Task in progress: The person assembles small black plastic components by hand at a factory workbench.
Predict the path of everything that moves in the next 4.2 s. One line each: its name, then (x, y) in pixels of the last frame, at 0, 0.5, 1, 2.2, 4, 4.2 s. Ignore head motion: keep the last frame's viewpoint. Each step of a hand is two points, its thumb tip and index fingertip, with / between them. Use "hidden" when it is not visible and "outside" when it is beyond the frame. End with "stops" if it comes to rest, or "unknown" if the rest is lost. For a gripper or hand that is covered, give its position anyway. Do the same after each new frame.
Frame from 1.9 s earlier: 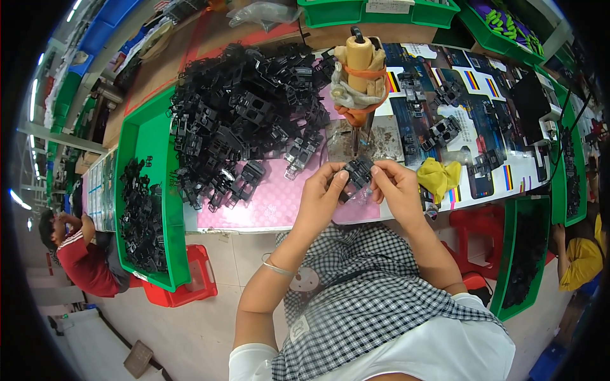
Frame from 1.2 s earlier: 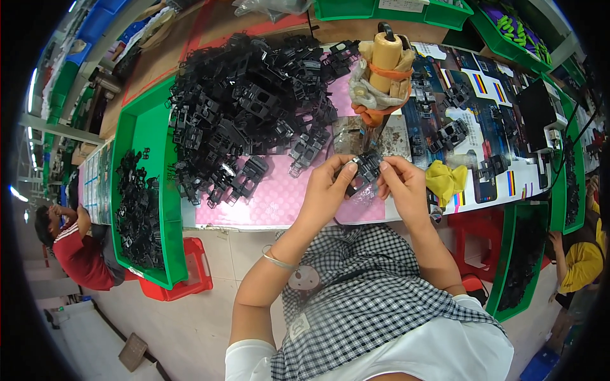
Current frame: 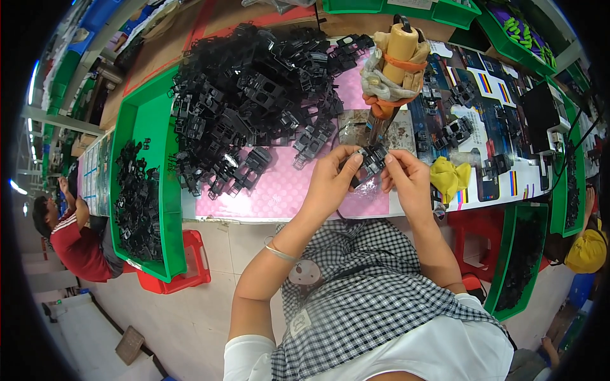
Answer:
black plastic buckle-shaped component: (371, 163) (373, 162) (371, 165) (357, 168) (361, 164) (360, 164)
left hand: (360, 156)/(363, 154) (362, 156)/(363, 154) (360, 159)/(362, 157) (349, 171)/(351, 169) (354, 163)/(354, 162) (353, 164)/(353, 163)

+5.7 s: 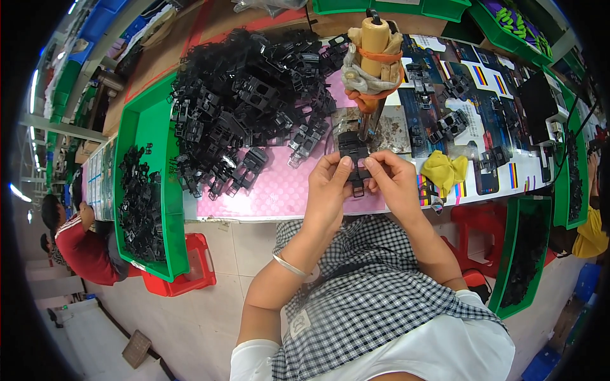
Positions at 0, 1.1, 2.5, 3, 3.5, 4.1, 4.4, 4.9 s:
black plastic buckle-shaped component: (355, 159) (360, 169) (358, 217) (356, 215) (357, 201) (352, 204) (357, 196) (348, 229)
left hand: (347, 159)/(348, 158) (355, 172)/(354, 167) (345, 224)/(347, 218) (348, 224)/(348, 220) (351, 214)/(351, 207) (348, 217)/(348, 209) (346, 209)/(348, 200) (348, 218)/(354, 212)
right hand: (368, 163)/(365, 164) (376, 172)/(373, 174) (376, 217)/(377, 213) (479, 170)/(484, 161) (475, 180)/(479, 171) (392, 205)/(388, 197) (372, 209)/(370, 198) (368, 226)/(367, 215)

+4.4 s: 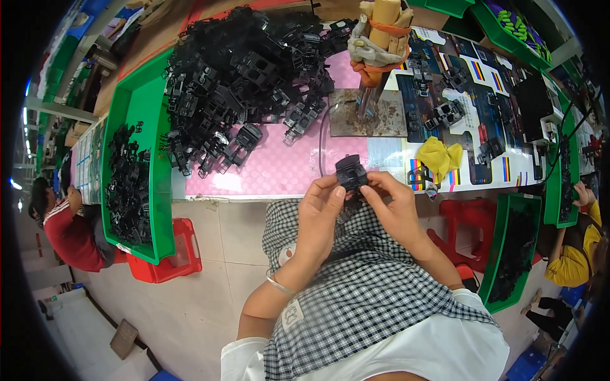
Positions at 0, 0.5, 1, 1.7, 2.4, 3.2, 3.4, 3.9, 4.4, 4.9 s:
black plastic buckle-shaped component: (352, 176) (341, 210) (342, 214) (327, 182) hidden hidden hidden hidden hidden hidden
left hand: (341, 189)/(342, 181) (342, 198)/(349, 193) (343, 200)/(346, 196) (306, 183)/(316, 177) (205, 75)/(185, 62) (169, 131)/(159, 116) (168, 132)/(158, 115) (166, 128)/(157, 111) (153, 127)/(148, 117) (119, 141)/(108, 138)
right hand: (366, 191)/(365, 180) (362, 208)/(362, 196) (362, 209)/(362, 198) (343, 191)/(340, 183) (348, 185)/(345, 171) (382, 165)/(380, 161) (382, 167)/(380, 163) (382, 170)/(380, 167) stops

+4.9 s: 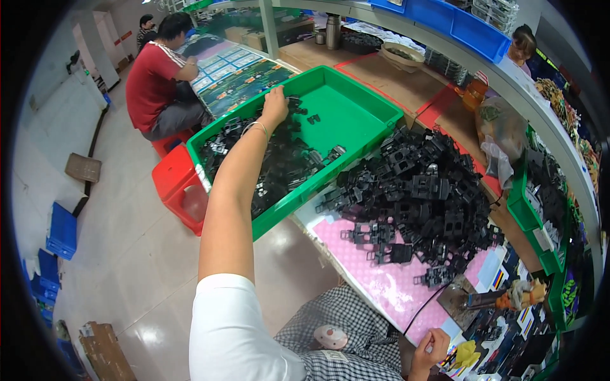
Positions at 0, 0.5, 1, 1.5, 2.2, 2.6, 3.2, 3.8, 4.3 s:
black plastic buckle-shaped component: hidden (283, 100) (282, 74) (297, 88) (407, 341) (410, 343) (415, 345) (414, 338) (415, 339)
left hand: (287, 102)/(283, 87) (305, 113)/(302, 104) (289, 80)/(290, 71) (300, 91)/(299, 92) (402, 338)/(408, 334) (404, 335)/(411, 329) (410, 344)/(411, 341) (408, 336)/(408, 333) (406, 340)/(408, 336)
right hand: (431, 333)/(432, 331) (431, 334)/(435, 330) (419, 333)/(422, 331) (421, 334)/(426, 332) (406, 347)/(406, 333) (411, 346)/(413, 333) (419, 344)/(427, 332) (419, 338)/(428, 323) (420, 338)/(428, 325)

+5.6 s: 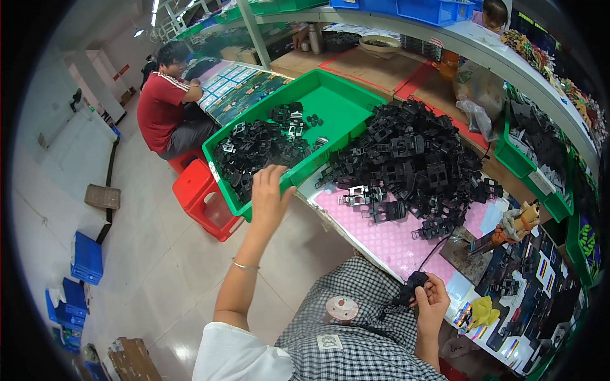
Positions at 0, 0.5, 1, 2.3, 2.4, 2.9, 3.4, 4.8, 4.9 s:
left hand: (292, 191)/(286, 172) (274, 195)/(277, 182) (273, 202)/(276, 184) (409, 281)/(414, 281) (407, 280)/(411, 281) (402, 288)/(403, 286) (401, 289)/(402, 290) (278, 195)/(275, 181) (277, 194)/(276, 181)
right hand: (416, 290)/(425, 275) (415, 284)/(424, 270) (414, 280)/(423, 265) (423, 294)/(433, 279) (421, 296)/(432, 280) (414, 298)/(423, 282) (410, 302)/(420, 287) (415, 297)/(424, 281) (415, 297)/(425, 281)

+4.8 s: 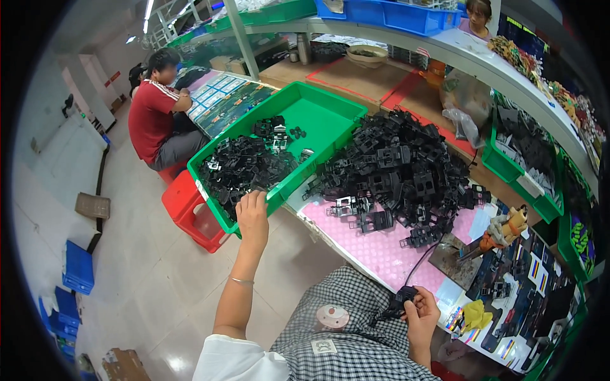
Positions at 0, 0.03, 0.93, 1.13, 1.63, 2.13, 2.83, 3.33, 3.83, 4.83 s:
black plastic buckle-shaped component: (399, 301) (400, 301) (401, 294) (399, 295) (407, 292) (419, 299) (411, 302) (413, 302) (408, 300) (401, 306)
left hand: (265, 206)/(263, 193) (265, 206)/(263, 193) (263, 206)/(263, 195) (261, 207)/(261, 195) (360, 267)/(364, 249) (411, 306)/(415, 289) (406, 294)/(410, 292) (408, 296)/(410, 296) (405, 296)/(408, 296) (399, 298)/(401, 298)
right hand: (405, 304)/(414, 288) (405, 304)/(414, 288) (406, 298)/(415, 282) (403, 298)/(412, 283) (410, 297)/(419, 284) (417, 306)/(431, 292) (413, 307)/(425, 292) (417, 304)/(426, 289) (415, 303)/(422, 288) (407, 309)/(416, 294)

